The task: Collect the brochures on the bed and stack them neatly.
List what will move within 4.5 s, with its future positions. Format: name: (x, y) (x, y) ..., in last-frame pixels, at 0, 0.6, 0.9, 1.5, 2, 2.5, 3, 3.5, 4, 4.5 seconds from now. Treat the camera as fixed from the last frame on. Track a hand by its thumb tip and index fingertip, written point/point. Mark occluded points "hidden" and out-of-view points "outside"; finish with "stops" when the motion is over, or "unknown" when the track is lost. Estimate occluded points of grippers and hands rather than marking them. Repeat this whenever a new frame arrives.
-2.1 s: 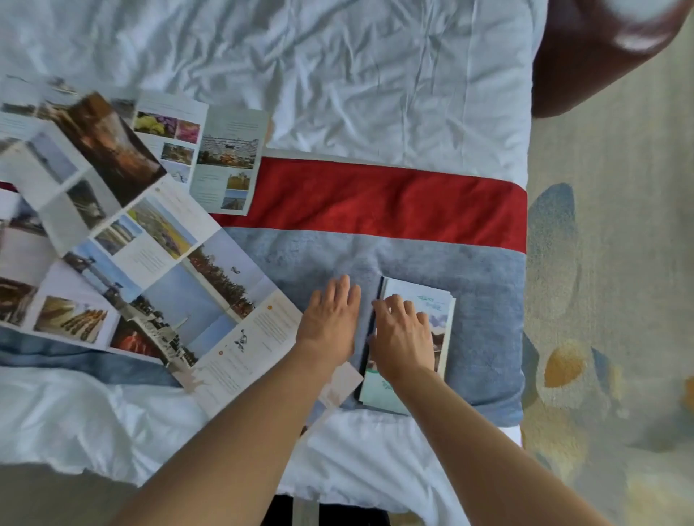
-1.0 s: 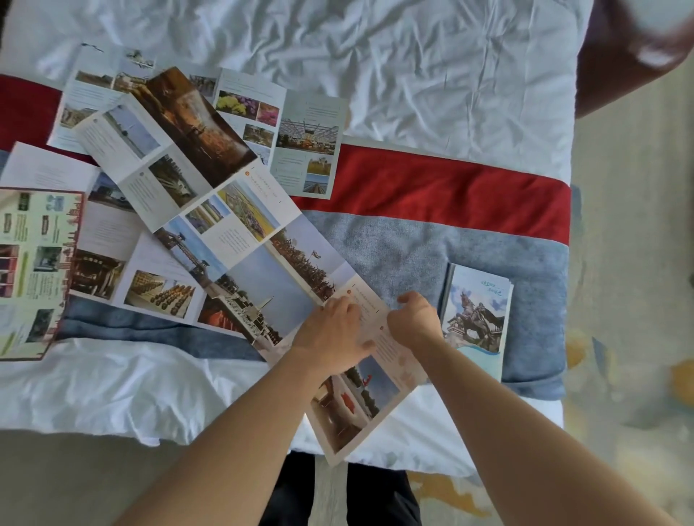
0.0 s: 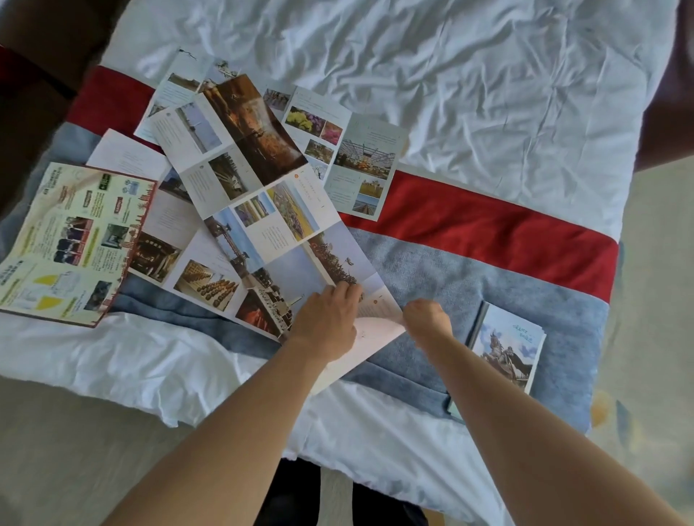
pink brochure with red gate cover: (284, 239) (277, 231) (279, 235) (305, 252) (336, 281) (334, 275) (329, 273) (335, 273) (359, 291) (372, 291)
left hand: (351, 318)/(355, 286) (353, 328)/(337, 272) (349, 305)/(334, 277) (393, 295)/(387, 291) (350, 299)/(338, 277) (318, 281)/(302, 256) (251, 230)/(225, 203) (255, 213)/(244, 193) (333, 256)/(325, 249) (320, 259)/(305, 235)
right hand: (420, 312)/(412, 316) (398, 312)/(385, 309) (403, 305)/(388, 302) (402, 278)/(398, 278) (446, 311)/(472, 287) (394, 316)/(418, 282) (354, 286)/(382, 261) (361, 288)/(391, 263) (382, 308)/(408, 285) (391, 323)/(417, 298)

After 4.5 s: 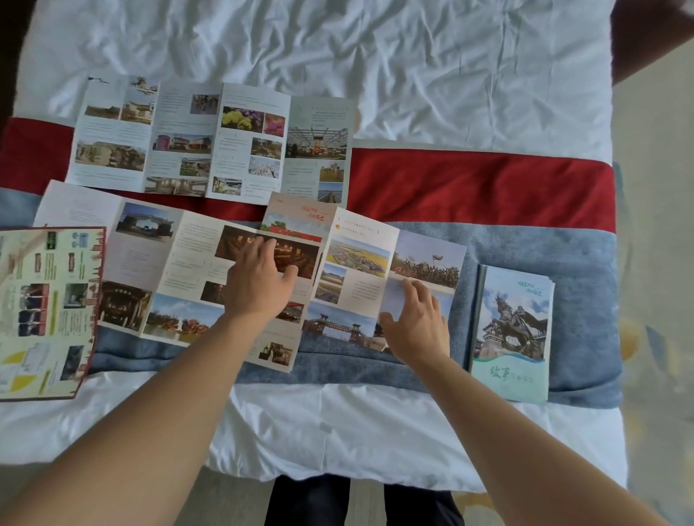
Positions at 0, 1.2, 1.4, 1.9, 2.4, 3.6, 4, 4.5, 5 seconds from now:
pink brochure with red gate cover: (356, 284) (426, 294) (428, 294) (439, 300) (509, 325) (513, 332) (510, 331) (515, 330) (515, 330)
left hand: (293, 263)/(272, 242) (402, 274)/(385, 248) (407, 297)/(408, 260) (413, 314)/(421, 279) (484, 339)/(490, 307) (498, 354)/(510, 302) (491, 343)/(507, 301) (454, 320)/(454, 283) (309, 319)/(309, 296)
right hand: (385, 312)/(407, 278) (473, 293)/(474, 278) (450, 311)/(461, 278) (463, 328)/(460, 290) (533, 355)/(528, 320) (509, 346)/(525, 301) (517, 317)/(520, 291) (462, 314)/(460, 289) (324, 307)/(326, 276)

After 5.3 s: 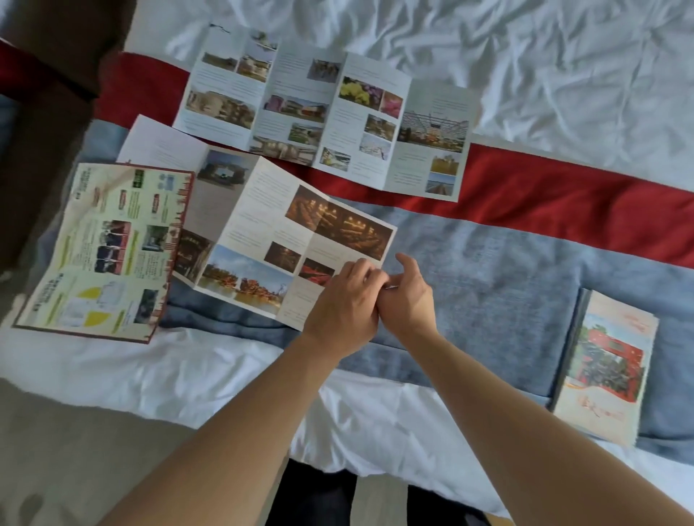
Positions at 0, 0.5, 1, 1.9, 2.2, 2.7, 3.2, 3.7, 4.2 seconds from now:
brochure with large urn cover: (233, 226) (268, 238) (366, 270) (380, 271) (399, 272) (431, 281) (444, 288) (470, 299) (580, 346)
left hand: (368, 298)/(376, 287) (338, 303)/(341, 282) (384, 301)/(381, 275) (315, 263)/(266, 233) (330, 256)/(293, 230) (442, 262)/(438, 278) (441, 313)/(433, 271) (457, 324)/(469, 284) (572, 372)/(582, 330)
right hand: (381, 282)/(397, 252) (399, 289)/(410, 264) (529, 319)/(537, 288) (497, 306)/(523, 282) (486, 304)/(516, 278) (499, 290)/(519, 270) (477, 306)/(495, 277) (510, 321)/(523, 282) (627, 374)/(643, 337)

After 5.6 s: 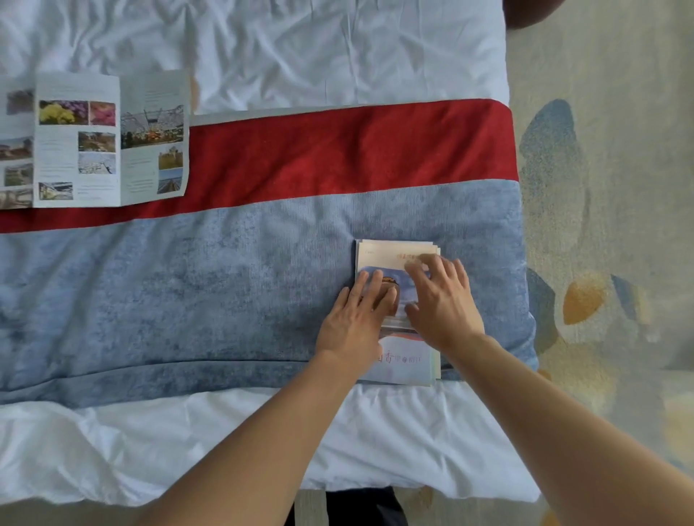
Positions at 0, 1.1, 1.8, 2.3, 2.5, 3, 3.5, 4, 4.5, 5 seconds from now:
brochure with large urn cover: (398, 312) (409, 303) stops
brochure with blossom cover: (65, 141) (65, 141) (65, 141) (65, 141) (65, 141) (71, 150) (80, 151) (123, 157) (102, 156) (111, 162)
left hand: (380, 336)/(391, 280) (209, 280)/(196, 236) (89, 244)/(88, 209) (106, 239)/(102, 204) (110, 236)/(106, 201) (151, 234)/(158, 198) (139, 226)/(136, 192) (128, 225)/(122, 194) (45, 219)/(47, 192) outside
right hand: (418, 307)/(413, 275) (242, 252)/(256, 222) (151, 182)/(173, 170) (164, 194)/(174, 179) (155, 196)/(172, 181) (198, 194)/(193, 193) (182, 193)/(197, 190) (202, 189)/(204, 187) (40, 189)/(91, 160) (107, 208)/(130, 172)

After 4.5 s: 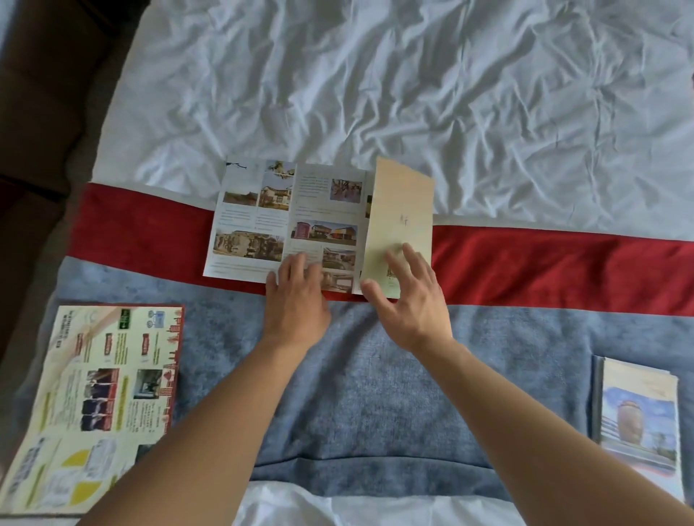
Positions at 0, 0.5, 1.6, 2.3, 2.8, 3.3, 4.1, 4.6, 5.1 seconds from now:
brochure with blossom cover: (336, 228) (326, 230) (361, 232) (359, 246) (375, 238) (420, 239) (456, 277) (482, 312) (599, 396)
left hand: (316, 292)/(316, 265) (267, 263)/(219, 243) (328, 270)/(310, 243) (281, 258)/(284, 239) (326, 262)/(306, 226) (403, 283)/(389, 242) (433, 304)/(442, 264) (453, 327)/(465, 298) (560, 408)/(578, 381)
right hand: (366, 280)/(387, 251) (368, 290)/(392, 258) (380, 294)/(392, 265) (416, 270)/(433, 256) (408, 256)/(406, 258) (445, 247)/(434, 249) (473, 307)/(476, 270) (501, 336)/(508, 295) (617, 427)/(625, 387)

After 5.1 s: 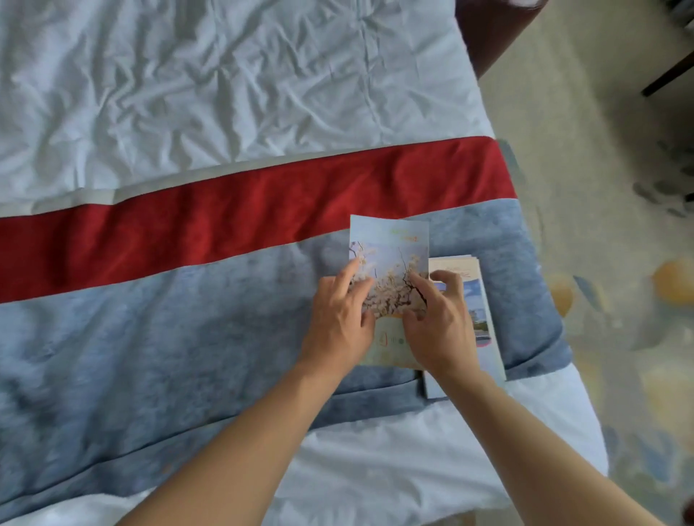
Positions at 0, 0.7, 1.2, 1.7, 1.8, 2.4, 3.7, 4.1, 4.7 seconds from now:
brochure with blossom cover: (389, 291) (459, 324) stops
yellow flyer with red border: hidden hidden hidden hidden hidden hidden outside outside (158, 300)
left hand: (365, 315)/(375, 284) (436, 347)/(440, 318) (454, 356)/(452, 308) (444, 349)/(453, 306) (443, 345)/(452, 307) (420, 335)/(416, 291) outside outside (70, 406)/(76, 400)
right hand: (420, 314)/(417, 276) (487, 338)/(478, 310) (466, 328)/(471, 286) (459, 306)/(455, 269) (455, 308)/(453, 272) (429, 314)/(421, 287) outside outside (173, 369)/(161, 370)

